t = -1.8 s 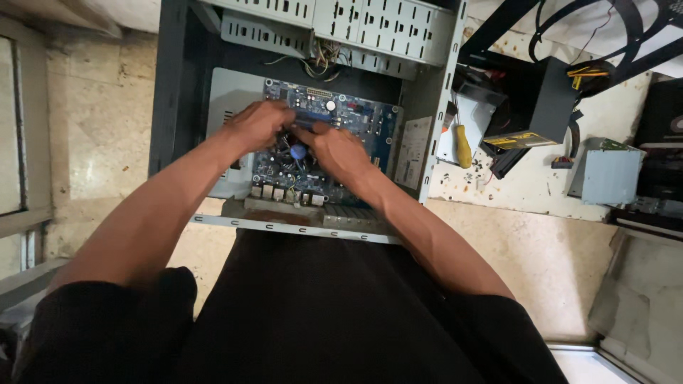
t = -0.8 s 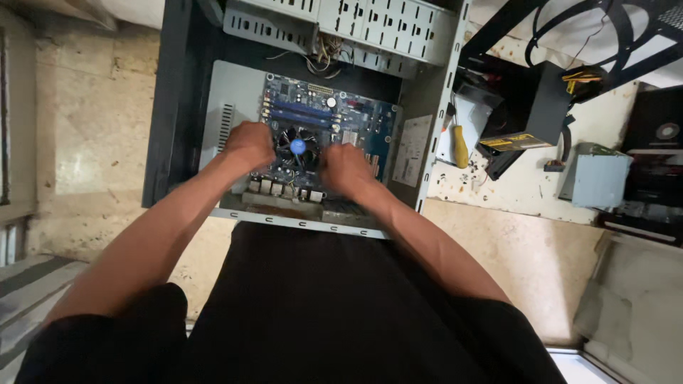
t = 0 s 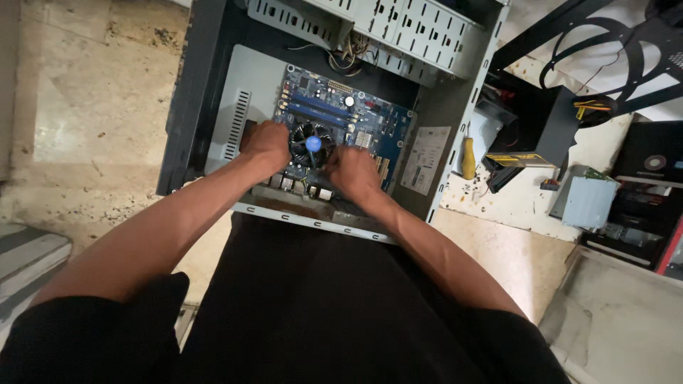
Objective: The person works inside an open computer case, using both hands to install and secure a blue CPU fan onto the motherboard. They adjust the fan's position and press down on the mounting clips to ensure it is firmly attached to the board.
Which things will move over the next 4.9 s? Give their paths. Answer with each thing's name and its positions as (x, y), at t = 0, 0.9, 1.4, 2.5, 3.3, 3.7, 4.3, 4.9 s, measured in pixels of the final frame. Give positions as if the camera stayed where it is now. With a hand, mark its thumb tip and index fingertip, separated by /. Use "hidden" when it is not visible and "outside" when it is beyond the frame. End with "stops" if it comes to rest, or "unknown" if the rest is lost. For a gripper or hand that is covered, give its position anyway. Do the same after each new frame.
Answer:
left hand: (284, 154)/(278, 149) (283, 151)/(281, 148) (280, 150)/(281, 149) (281, 153)/(284, 152) (286, 153)/(283, 145) (284, 156)/(283, 151) (300, 165)/(327, 133) (301, 164)/(329, 132)
right hand: (333, 173)/(327, 170) (330, 167)/(323, 175) (322, 175)/(328, 170) (317, 173)/(323, 166) (315, 179)/(329, 174) (315, 179)/(324, 184) (411, 166)/(413, 165) (438, 168)/(437, 168)

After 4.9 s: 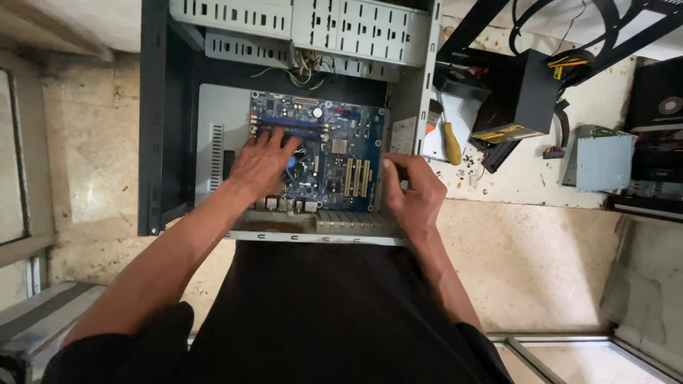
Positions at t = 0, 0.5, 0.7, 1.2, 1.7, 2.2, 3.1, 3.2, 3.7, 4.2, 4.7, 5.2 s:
left hand: (275, 180)/(295, 144) (280, 172)/(292, 139) (275, 175)/(278, 134) (270, 195)/(277, 194) (232, 156)/(236, 152) (235, 138)/(240, 142) (233, 144)/(238, 140) (238, 149)/(241, 146) (257, 157)/(258, 149) (258, 174)/(256, 163) (267, 177)/(263, 175) (271, 182)/(265, 177)
right hand: (387, 159)/(386, 158) (419, 152)/(418, 149) (418, 154)/(416, 149) (415, 152)/(417, 148) (406, 148)/(405, 145) (396, 145)/(390, 137) (254, 175)/(247, 171) (263, 196)/(256, 189) (287, 191)/(254, 145) (310, 177)/(312, 171) (295, 189)/(305, 188) (297, 186)/(300, 185)

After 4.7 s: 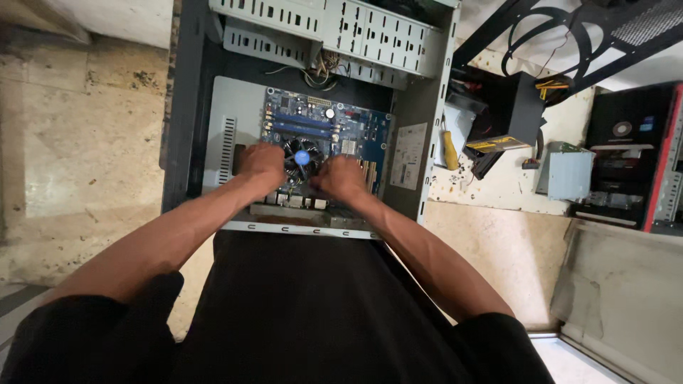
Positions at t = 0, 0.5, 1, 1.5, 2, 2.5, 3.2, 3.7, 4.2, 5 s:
left hand: (279, 173)/(274, 170) (284, 177)/(276, 173) (281, 180)/(273, 175) (284, 178)/(275, 174) (282, 181)/(276, 179) (288, 181)/(280, 174) (283, 186)/(271, 172) (286, 135)/(296, 134) stops
right hand: (309, 186)/(316, 185) (312, 183)/(314, 182) (313, 185)/(315, 181) (316, 183)/(316, 180) (319, 181)/(316, 178) (319, 182)/(318, 179) (326, 180)/(324, 175) (335, 146)/(325, 139) stops

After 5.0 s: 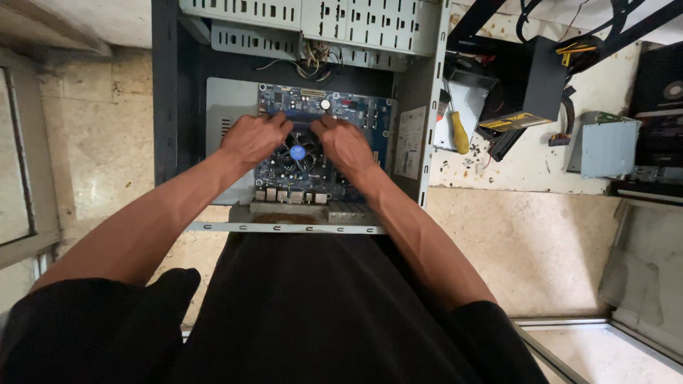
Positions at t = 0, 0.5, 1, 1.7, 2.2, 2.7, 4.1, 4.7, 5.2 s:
left hand: (273, 133)/(283, 129) (276, 135)/(283, 126) (266, 131)/(273, 132) (283, 161)/(275, 150) (279, 168)/(273, 154) (284, 167)/(287, 154) (278, 148)/(272, 144) (271, 132)/(278, 120) (258, 138)/(255, 137)
right hand: (322, 141)/(315, 136) (322, 143)/(322, 135) (321, 143)/(319, 135) (314, 141)/(316, 136) (320, 137)/(315, 130) (319, 135)/(305, 124) (304, 184)/(315, 160) (302, 181)/(302, 135) (275, 187)/(286, 135)

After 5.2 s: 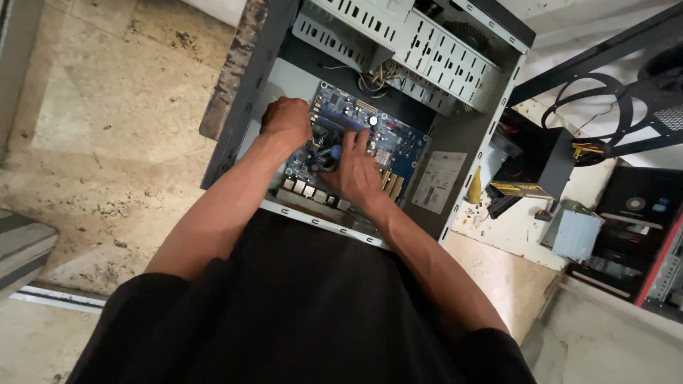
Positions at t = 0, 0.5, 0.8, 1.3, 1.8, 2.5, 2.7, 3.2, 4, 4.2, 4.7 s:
left hand: (307, 128)/(303, 125) (316, 132)/(313, 137) (346, 149)/(312, 135) (319, 154)/(315, 146) (299, 135)/(307, 130) (281, 144)/(285, 134) (286, 146)/(283, 130) (280, 148)/(280, 128) (287, 147)/(285, 131) (289, 146)/(284, 129) (292, 130)/(290, 125)
right hand: (319, 179)/(348, 135) (322, 178)/(352, 130) (352, 180)/(370, 149) (350, 167)/(358, 160) (350, 160)/(348, 145) (306, 149)/(306, 138) (303, 150)/(301, 141) (302, 151)/(300, 143) (307, 151)/(305, 144) (304, 151)/(304, 143) (311, 157)/(304, 135)

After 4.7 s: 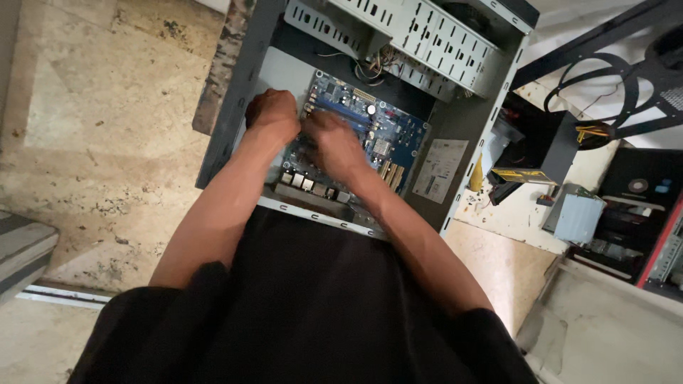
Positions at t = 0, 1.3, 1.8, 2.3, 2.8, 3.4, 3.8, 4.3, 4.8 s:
left hand: (287, 123)/(285, 118) (326, 165)/(358, 142) (318, 158)/(353, 135) (317, 151)/(344, 127) (325, 136)/(345, 127) (331, 136)/(346, 130) (334, 131)/(344, 121) (325, 144)/(328, 129) (327, 138)/(330, 134)
right hand: (308, 150)/(300, 128) (357, 176)/(354, 168) (352, 173)/(350, 169) (351, 170)/(355, 163) (350, 170)/(356, 164) (364, 137)/(367, 133) (365, 132)/(365, 130) (367, 135)/(366, 134) (368, 139)/(360, 136)

